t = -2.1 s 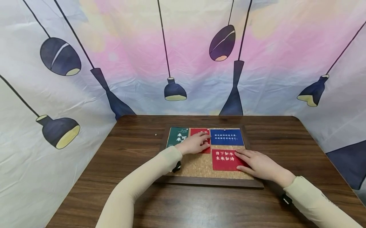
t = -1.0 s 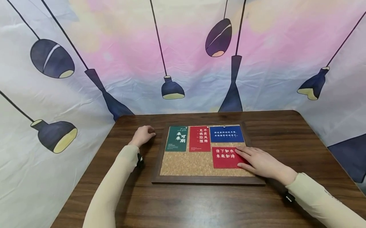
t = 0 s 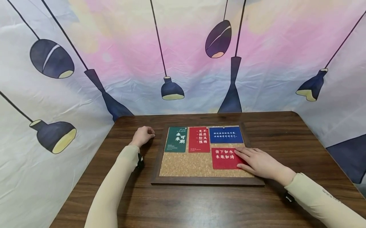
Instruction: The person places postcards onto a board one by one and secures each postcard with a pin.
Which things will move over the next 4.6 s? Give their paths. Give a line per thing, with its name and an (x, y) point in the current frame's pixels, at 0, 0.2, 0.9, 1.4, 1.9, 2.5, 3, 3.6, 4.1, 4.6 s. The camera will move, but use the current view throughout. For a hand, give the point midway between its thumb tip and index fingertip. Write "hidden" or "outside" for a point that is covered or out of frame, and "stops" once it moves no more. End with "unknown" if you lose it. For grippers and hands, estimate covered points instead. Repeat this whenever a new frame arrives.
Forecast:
small metal pin: (154, 135) (154, 135) (154, 134) (155, 132) (166, 130) (181, 137) (188, 136) (193, 137) (194, 139) (196, 139)
left hand: (149, 135) (149, 135) (150, 134) (150, 132) (161, 130) (177, 136) (183, 137) (189, 136) (191, 139) (192, 139)

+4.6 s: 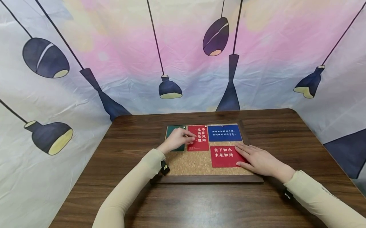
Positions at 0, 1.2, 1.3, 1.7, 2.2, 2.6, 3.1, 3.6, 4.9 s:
small metal pin: (194, 138) (197, 139) (197, 140) (204, 144) (210, 144) (213, 145) stops
left hand: (191, 138) (192, 140) (194, 140) (200, 143) (207, 144) (210, 145) (211, 146) (211, 144) (209, 143)

